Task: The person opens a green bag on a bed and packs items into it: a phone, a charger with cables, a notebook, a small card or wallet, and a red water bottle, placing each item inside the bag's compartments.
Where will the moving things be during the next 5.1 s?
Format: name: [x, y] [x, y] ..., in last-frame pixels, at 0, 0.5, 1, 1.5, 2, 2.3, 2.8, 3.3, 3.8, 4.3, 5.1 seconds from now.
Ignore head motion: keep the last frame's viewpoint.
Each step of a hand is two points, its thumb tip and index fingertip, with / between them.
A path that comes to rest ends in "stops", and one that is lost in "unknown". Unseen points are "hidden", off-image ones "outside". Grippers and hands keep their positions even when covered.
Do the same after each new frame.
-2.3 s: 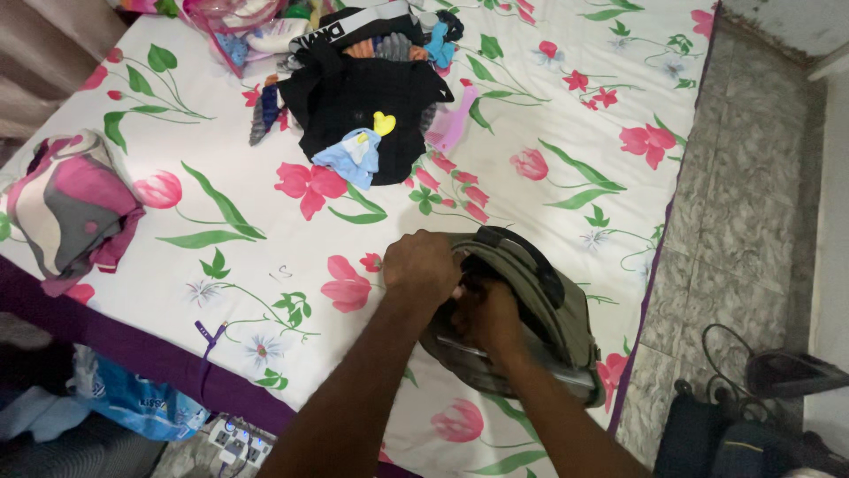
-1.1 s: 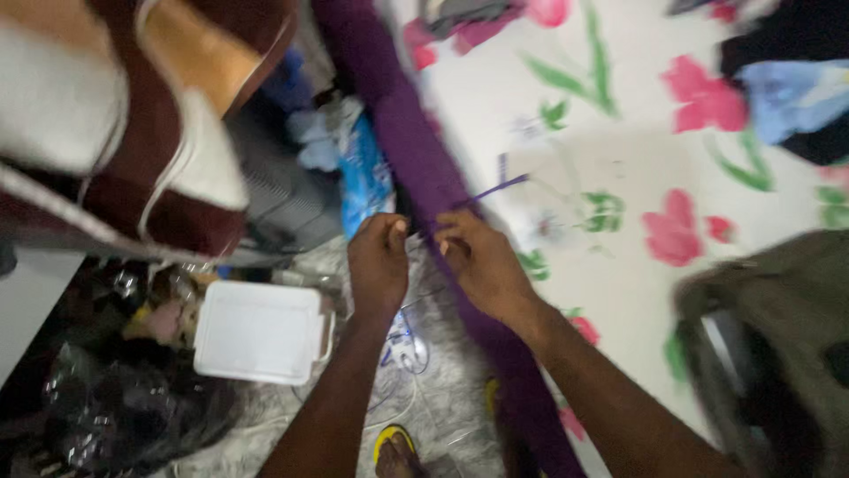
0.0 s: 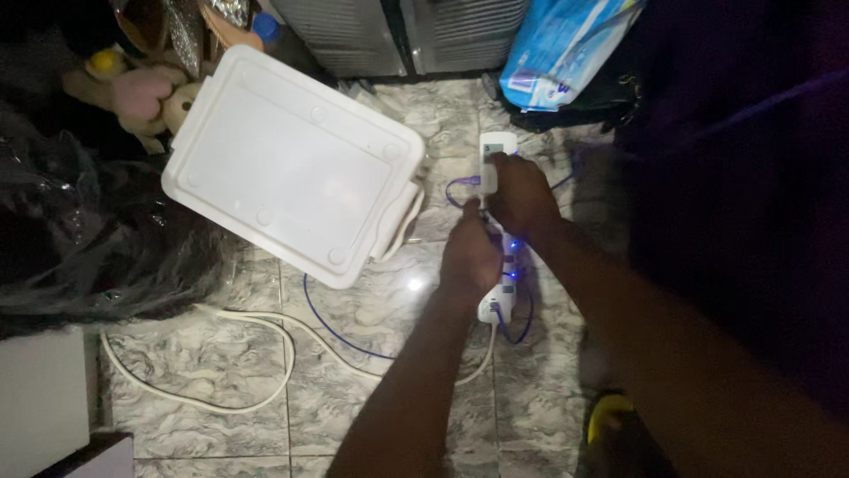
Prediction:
white charger with purple cable: [487, 181] [536, 154] hidden hidden hidden hidden hidden hidden hidden hidden hidden
left hand: [485, 236]/[476, 202] [513, 201]/[455, 182] unknown
right hand: [494, 195]/[494, 168] [545, 194]/[536, 131] unknown

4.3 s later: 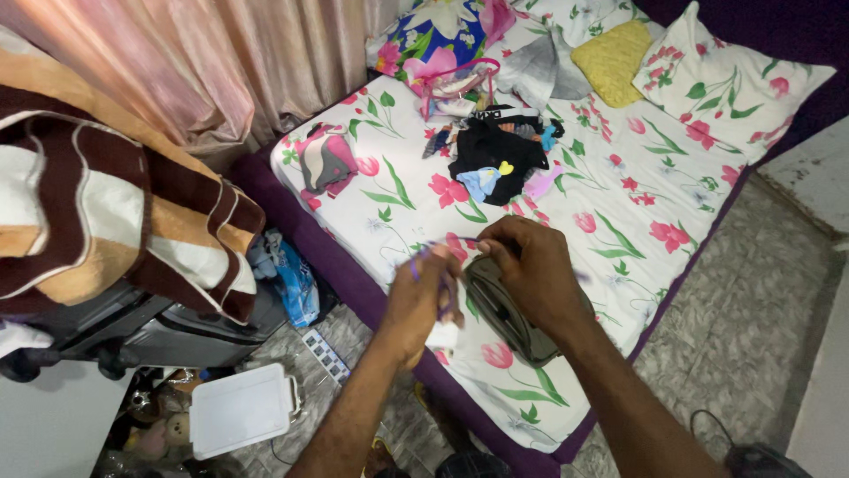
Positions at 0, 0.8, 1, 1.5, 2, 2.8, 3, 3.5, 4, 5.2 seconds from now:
olive green laptop bag: [511, 308] [511, 308] [511, 308] [511, 308] [511, 308] [577, 216] [589, 207] [597, 215] [569, 243] [556, 297]
white charger with purple cable: [440, 319] [465, 319] [484, 316] [531, 311] [512, 335] [579, 280] [598, 265] [562, 234] hidden hidden
left hand: [442, 243]/[461, 277] [465, 236]/[491, 297] [479, 247]/[506, 276] [513, 295]/[514, 317] [507, 323]/[511, 322] [519, 293]/[520, 288] [542, 275]/[541, 265] [563, 262]/[557, 251] [532, 275]/[529, 272] outside/[143, 434]
right hand: [482, 247]/[486, 243] [478, 276]/[476, 243] [487, 275]/[483, 257] [518, 312]/[518, 291] [499, 332]/[500, 323] [576, 279]/[575, 272] [595, 267]/[592, 253] [590, 260]/[597, 249] [545, 279]/[543, 279] [180, 434]/[150, 413]

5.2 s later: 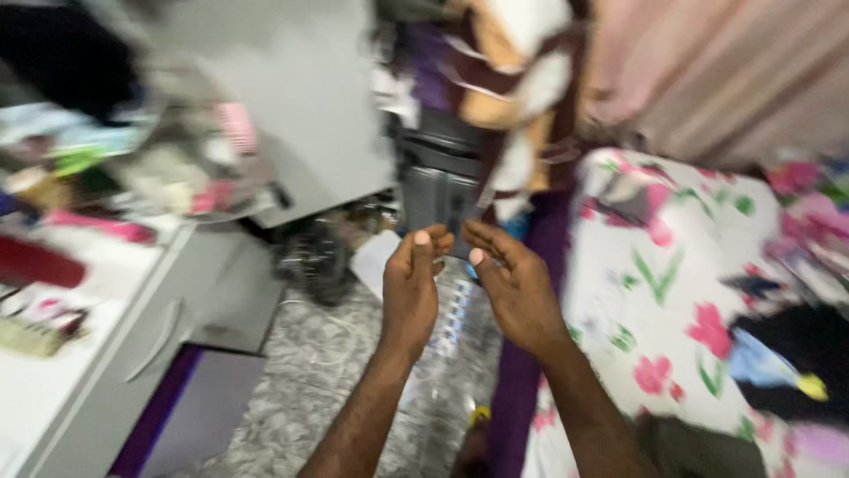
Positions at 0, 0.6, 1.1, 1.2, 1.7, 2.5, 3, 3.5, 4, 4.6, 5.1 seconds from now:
olive green laptop bag: [690, 449] [690, 449] [690, 449] [690, 449] [690, 449] [690, 449] [690, 449] [690, 449] [690, 449] outside outside
left hand: [418, 233]/[443, 228] outside/[37, 396] outside outside outside outside/[17, 470] [327, 446]/[355, 434] outside outside outside outside
right hand: [471, 253]/[466, 224] [32, 412]/[36, 387] [102, 450]/[107, 441] [112, 451]/[122, 446] [115, 451]/[124, 431] outside/[17, 437] outside/[382, 468] outside outside outside outside

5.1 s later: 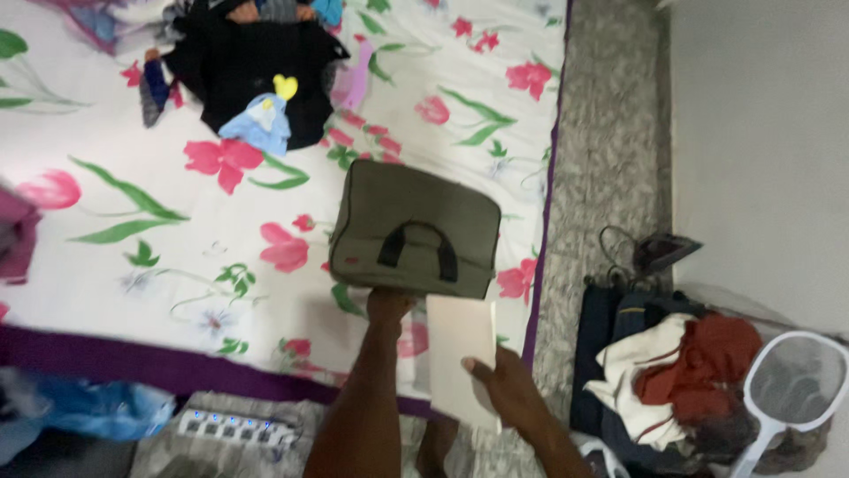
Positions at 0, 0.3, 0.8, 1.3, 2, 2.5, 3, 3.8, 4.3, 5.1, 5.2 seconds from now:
olive green laptop bag: [415, 232] [423, 255] [408, 301] [407, 295] [400, 295] [415, 287] stops
white notebook: [463, 361] [496, 336] [464, 307] [465, 296] [446, 286] [428, 295] [422, 294] hidden hidden hidden hidden
left hand: [419, 296]/[415, 296] [406, 300]/[413, 309] [411, 331]/[413, 320] [415, 327]/[417, 327] [411, 319]/[415, 323] [414, 316]/[415, 317] [418, 326]/[423, 331] [415, 334]/[421, 339] [408, 343]/[413, 342] stops
right hand: [468, 368]/[469, 361] [501, 348]/[504, 343] [487, 322]/[484, 313] [495, 309]/[494, 291] [469, 304]/[473, 310] [464, 340]/[458, 292] [461, 313]/[464, 314] [447, 330]/[445, 310] [445, 309]/[437, 295] [443, 315]/[437, 276] [442, 306]/[438, 266]

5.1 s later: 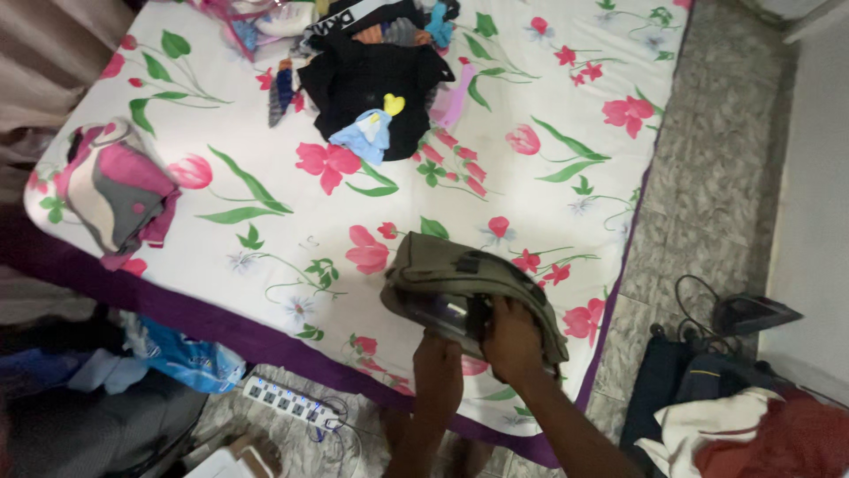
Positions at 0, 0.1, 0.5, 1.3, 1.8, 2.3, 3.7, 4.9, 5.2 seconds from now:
olive green laptop bag: [467, 295] [469, 296] [454, 314] [460, 275] [491, 262] [484, 263] stops
left hand: [450, 345]/[450, 350] [452, 346]/[452, 346] [426, 378]/[424, 379] [458, 301]/[472, 291] [377, 449]/[380, 431] outside outside outside outside
right hand: [489, 329]/[490, 290] [491, 320]/[494, 280] [452, 382]/[459, 371] [506, 277]/[505, 261] [533, 259]/[523, 243] [426, 355]/[414, 321] outside outside outside

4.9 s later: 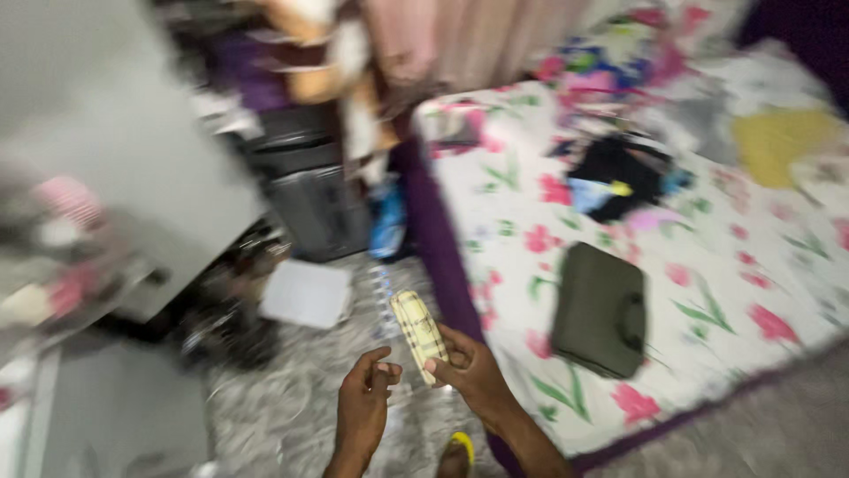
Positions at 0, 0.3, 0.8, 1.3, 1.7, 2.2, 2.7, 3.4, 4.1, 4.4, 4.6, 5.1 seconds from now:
olive green laptop bag: [600, 312] [600, 312] [600, 312] [618, 329] [624, 294] [562, 273] [580, 282] [580, 268] [555, 265] [544, 267] [540, 256] [530, 260]
yellow plaid case: [419, 335] [606, 341] [679, 373] [676, 350] [612, 309] [574, 288] [575, 305] hidden hidden hidden hidden hidden
left hand: [384, 367]/[389, 353] [556, 353]/[560, 345] [613, 349]/[617, 341] [616, 325]/[611, 324] [599, 283]/[590, 283] [549, 287]/[543, 265] [566, 298]/[555, 268] [559, 298]/[546, 271] [521, 296]/[522, 291] [488, 294]/[494, 293] [489, 274]/[486, 269] [384, 317]/[378, 306]
right hand: [427, 364]/[433, 327] [601, 373]/[601, 354] [672, 380]/[668, 385] [670, 355]/[666, 360] [611, 325]/[622, 321] [569, 295]/[582, 299] [574, 319]/[584, 317] [585, 289]/[599, 285] [531, 305]/[533, 285] [517, 318]/[524, 298] [514, 313]/[518, 292] [458, 308]/[448, 287]

